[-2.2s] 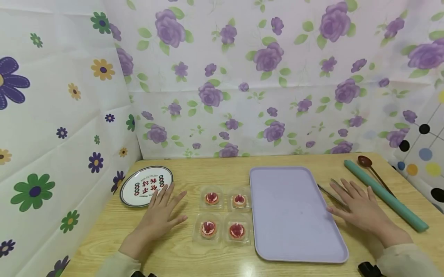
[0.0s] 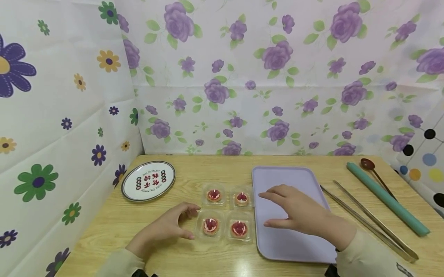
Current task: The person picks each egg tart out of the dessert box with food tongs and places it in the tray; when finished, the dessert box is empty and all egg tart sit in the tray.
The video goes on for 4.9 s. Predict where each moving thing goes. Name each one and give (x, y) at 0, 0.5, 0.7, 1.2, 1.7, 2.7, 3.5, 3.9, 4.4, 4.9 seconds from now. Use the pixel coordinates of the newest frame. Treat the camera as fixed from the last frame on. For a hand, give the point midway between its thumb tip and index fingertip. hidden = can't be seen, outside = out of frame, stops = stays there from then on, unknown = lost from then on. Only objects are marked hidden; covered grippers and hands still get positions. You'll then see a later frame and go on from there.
right hand: (258, 206) (231, 212) (223, 214) (210, 213) (203, 217) (200, 220) (200, 219) (198, 218) (204, 214) (218, 211)

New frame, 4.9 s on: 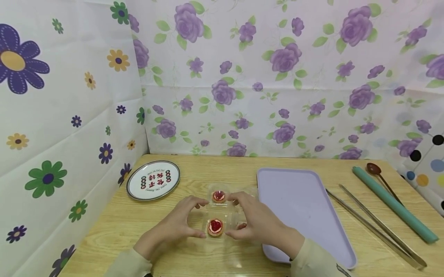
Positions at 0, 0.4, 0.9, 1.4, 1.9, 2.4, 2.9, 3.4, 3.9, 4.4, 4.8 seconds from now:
clear plastic dessert box lid: (219, 217) (221, 219) (225, 222) (226, 227) (220, 238) (214, 254) (213, 262) stops
left hand: (206, 216) (215, 219) (219, 221) (220, 224) (213, 233) (207, 246) (207, 256) (206, 259) (203, 250) (203, 233) (209, 223)
right hand: (224, 212) (230, 213) (232, 217) (235, 223) (229, 233) (222, 248) (221, 257) (221, 260) (222, 257) (226, 247) (233, 233)

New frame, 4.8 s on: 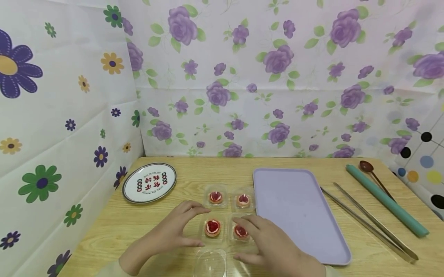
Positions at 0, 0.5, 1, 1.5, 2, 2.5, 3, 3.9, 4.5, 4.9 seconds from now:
clear plastic dessert box lid: (241, 230) (241, 230) (241, 230) (242, 228) (242, 229) (242, 229) (243, 229) (242, 228) (244, 225) (245, 221)
left hand: (206, 223) (220, 220) (229, 222) (231, 224) (230, 225) (230, 226) (230, 226) (231, 227) (231, 227) (230, 223)
right hand: (230, 233) (238, 219) (235, 220) (233, 223) (233, 223) (233, 224) (233, 223) (230, 223) (239, 218) (246, 216)

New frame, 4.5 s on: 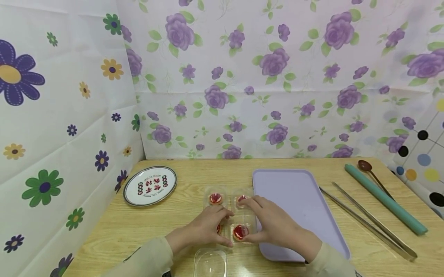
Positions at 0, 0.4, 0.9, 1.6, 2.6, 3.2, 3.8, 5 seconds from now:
clear plastic dessert box lid: (243, 225) (243, 221) (243, 223) (245, 228) (251, 254) (247, 262) stops
left hand: (231, 228) (230, 224) (234, 222) (240, 226) (239, 250) (236, 256) (237, 257) (227, 242)
right hand: (238, 218) (245, 216) (248, 216) (250, 221) (257, 246) (254, 257) (252, 257) (257, 240)

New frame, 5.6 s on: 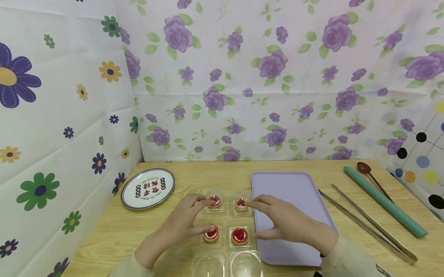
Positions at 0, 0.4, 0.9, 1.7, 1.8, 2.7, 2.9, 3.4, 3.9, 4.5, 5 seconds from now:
clear plastic dessert box lid: (214, 201) (214, 201) (214, 201) (213, 199) (213, 199) (213, 199) (212, 198) (212, 193) (213, 183) (216, 174) (215, 175)
left hand: (212, 213) (203, 199) (200, 196) (203, 199) stops
right hand: (246, 216) (238, 202) (225, 192) (208, 195) (207, 196) (205, 195) (204, 195) (205, 193) (212, 181) (217, 172) (217, 174)

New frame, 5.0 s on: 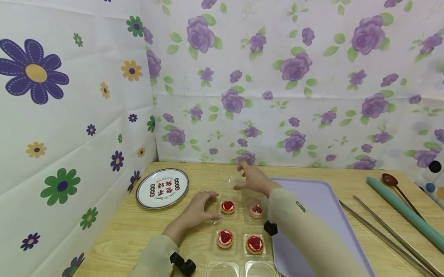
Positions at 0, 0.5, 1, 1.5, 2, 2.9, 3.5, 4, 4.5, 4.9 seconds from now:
clear plastic dessert box lid: (230, 178) (231, 183) (231, 185) stops
left hand: (218, 203) (219, 203) (218, 203) (219, 204) (218, 203) (225, 197) (238, 198) (245, 205) stops
right hand: (232, 178) (234, 183) (234, 183) (234, 183) (231, 182) (240, 178) (248, 186) (250, 202) (247, 205) (245, 204)

